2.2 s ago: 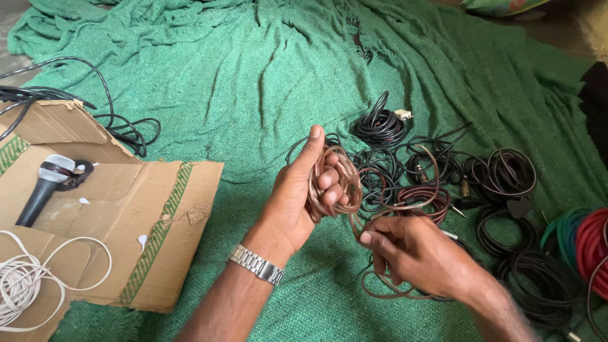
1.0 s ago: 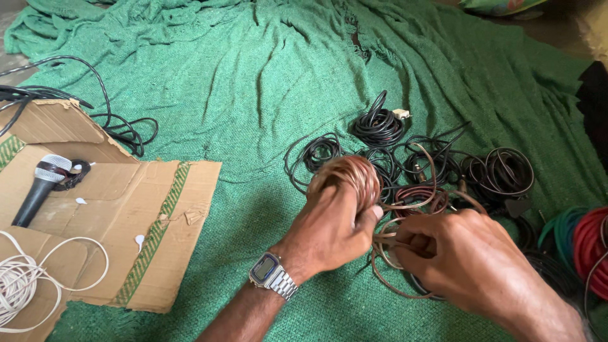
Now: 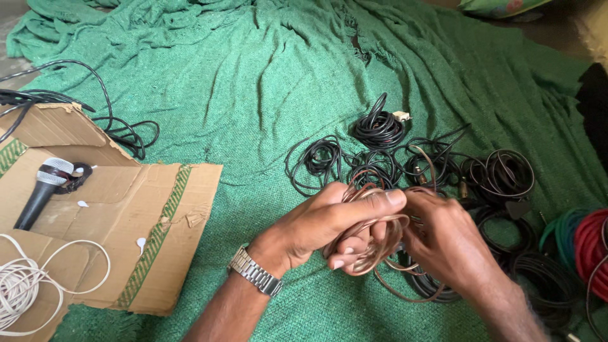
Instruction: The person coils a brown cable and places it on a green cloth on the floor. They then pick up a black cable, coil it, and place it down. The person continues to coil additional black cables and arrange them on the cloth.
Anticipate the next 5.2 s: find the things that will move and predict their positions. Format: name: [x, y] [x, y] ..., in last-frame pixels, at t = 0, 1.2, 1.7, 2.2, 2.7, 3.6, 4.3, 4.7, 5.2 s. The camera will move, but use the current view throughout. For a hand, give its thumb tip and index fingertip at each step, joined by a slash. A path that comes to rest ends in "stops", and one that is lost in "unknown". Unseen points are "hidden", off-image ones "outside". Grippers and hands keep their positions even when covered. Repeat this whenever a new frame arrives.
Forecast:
brown copper-colored cable: [367, 233] [329, 183] [328, 168] [345, 186] [376, 220] [351, 193] [334, 188] [337, 185] [357, 183]
left hand: [395, 194]/[374, 238] [311, 135]/[333, 165] [359, 169]/[356, 187] [387, 185]/[366, 206] [382, 179]/[376, 241] [314, 141]/[351, 182] [300, 141]/[342, 171] [318, 141]/[351, 176] [384, 178]/[374, 215]
right hand: [399, 223]/[398, 210] [358, 285]/[364, 283] [381, 251]/[372, 239] [412, 244]/[412, 231] [408, 204]/[407, 198] [372, 225]/[369, 238] [345, 256]/[355, 255] [353, 284]/[358, 272] [386, 254]/[380, 240]

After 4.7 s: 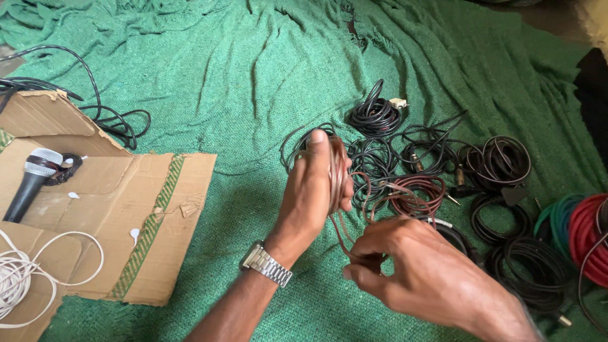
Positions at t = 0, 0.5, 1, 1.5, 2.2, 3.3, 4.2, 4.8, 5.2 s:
brown copper-colored cable: [333, 176] [354, 173] [373, 195] [373, 223] [354, 192] [325, 156] [379, 207] [378, 224] [359, 189]
left hand: [313, 130]/[347, 167] [381, 167]/[371, 206] [394, 179]/[373, 217] [400, 195]/[382, 228] [332, 131]/[355, 177] [352, 150]/[351, 173] [382, 168]/[384, 221] [384, 178]/[387, 220] [349, 147]/[363, 174]
right hand: [350, 276]/[354, 264] [384, 246]/[377, 232] [394, 211]/[410, 204] [415, 185]/[411, 189] [407, 187]/[400, 215] [361, 258]/[352, 239] [408, 201]/[415, 196] [419, 185]/[407, 180] [391, 194]/[381, 209]

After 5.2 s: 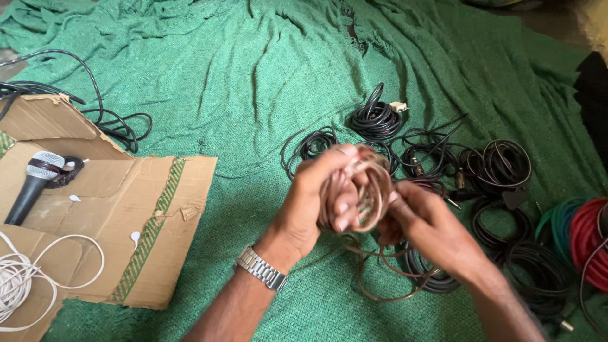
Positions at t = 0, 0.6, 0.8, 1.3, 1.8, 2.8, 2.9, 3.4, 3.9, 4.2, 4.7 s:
brown copper-colored cable: [356, 192] [328, 174] [323, 172] [316, 155] [339, 166] [358, 186] [358, 185] [364, 190] [373, 218] [378, 222] [363, 206]
left hand: [346, 150]/[360, 177] [302, 129]/[327, 154] [305, 130]/[327, 151] [344, 148]/[345, 172] [372, 180]/[359, 172] [382, 181]/[377, 205] [382, 179]/[376, 206] [387, 183]/[368, 221] [386, 185]/[378, 230] [386, 177]/[384, 224] [340, 151]/[360, 194]
right hand: [389, 197]/[379, 211] [345, 228]/[369, 252] [336, 246]/[352, 257] [340, 256]/[366, 271] [378, 244]/[379, 240] [386, 219]/[396, 209] [385, 215]/[394, 207] [396, 199]/[397, 193] [407, 187]/[403, 188] [416, 181]/[406, 190] [405, 183]/[396, 206]

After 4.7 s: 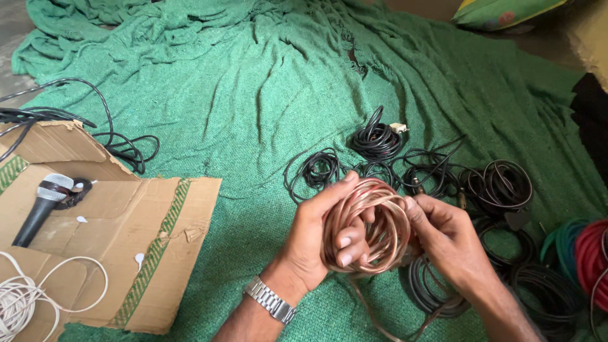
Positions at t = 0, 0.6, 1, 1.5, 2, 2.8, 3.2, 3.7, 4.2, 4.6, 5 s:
brown copper-colored cable: [367, 226] [338, 204] [334, 199] [341, 193] [353, 190] [352, 199] [358, 218] [366, 213] [355, 208] [358, 220] [362, 235]
left hand: [345, 174]/[365, 216] [304, 159]/[333, 187] [308, 159]/[335, 182] [353, 174]/[363, 194] [391, 206]/[374, 194] [389, 216]/[361, 219] [392, 249]/[363, 239] [399, 228]/[362, 240] [373, 218]/[360, 226] [381, 201]/[365, 227] [380, 195]/[373, 228]
right hand: [408, 203]/[399, 226] [370, 249]/[369, 248] [367, 285]/[365, 279] [373, 284]/[371, 276] [385, 277]/[377, 252] [403, 248]/[394, 223] [432, 223]/[424, 219] [412, 227]/[400, 197] [388, 249]/[367, 201] [395, 243]/[377, 184] [405, 232]/[383, 194]

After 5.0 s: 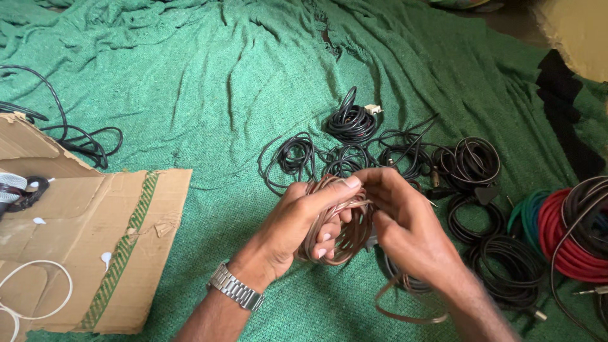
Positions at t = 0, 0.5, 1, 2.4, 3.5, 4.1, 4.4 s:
brown copper-colored cable: [334, 222] [337, 212] [319, 193] [309, 167] [335, 213] [340, 225] [341, 242]
left hand: [350, 181]/[345, 215] [328, 161]/[337, 200] [277, 142]/[305, 174] [356, 190]/[334, 182] [372, 237]/[333, 237] [363, 197]/[341, 243] [364, 205]/[337, 250]
right hand: [379, 217]/[356, 179] [378, 194]/[369, 202] [368, 198]/[370, 202] [359, 231]/[351, 220] [366, 212]/[371, 206] [373, 203]/[354, 177] [377, 218]/[368, 175]

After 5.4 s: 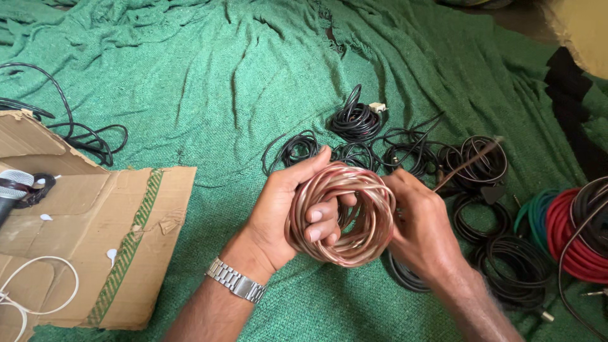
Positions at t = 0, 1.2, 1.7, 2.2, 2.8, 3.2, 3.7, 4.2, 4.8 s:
brown copper-colored cable: [342, 215] [301, 169] [325, 179] [350, 227] [355, 266] [348, 265] [354, 254] [323, 200] [322, 189]
left hand: [318, 148]/[347, 195] [295, 142]/[315, 150] [357, 166]/[337, 198] [345, 183]/[369, 215] [355, 209]/[368, 237] [339, 211]/[361, 238] [339, 210]/[337, 221] [313, 169]/[313, 168] [317, 164]/[317, 164]
right hand: [372, 207]/[374, 189] [349, 257]/[346, 242] [358, 217]/[357, 200] [357, 201]/[359, 193] [359, 217]/[343, 221] [345, 207]/[341, 222] [359, 199]/[360, 214] [323, 159]/[327, 166] [327, 181]/[325, 162]

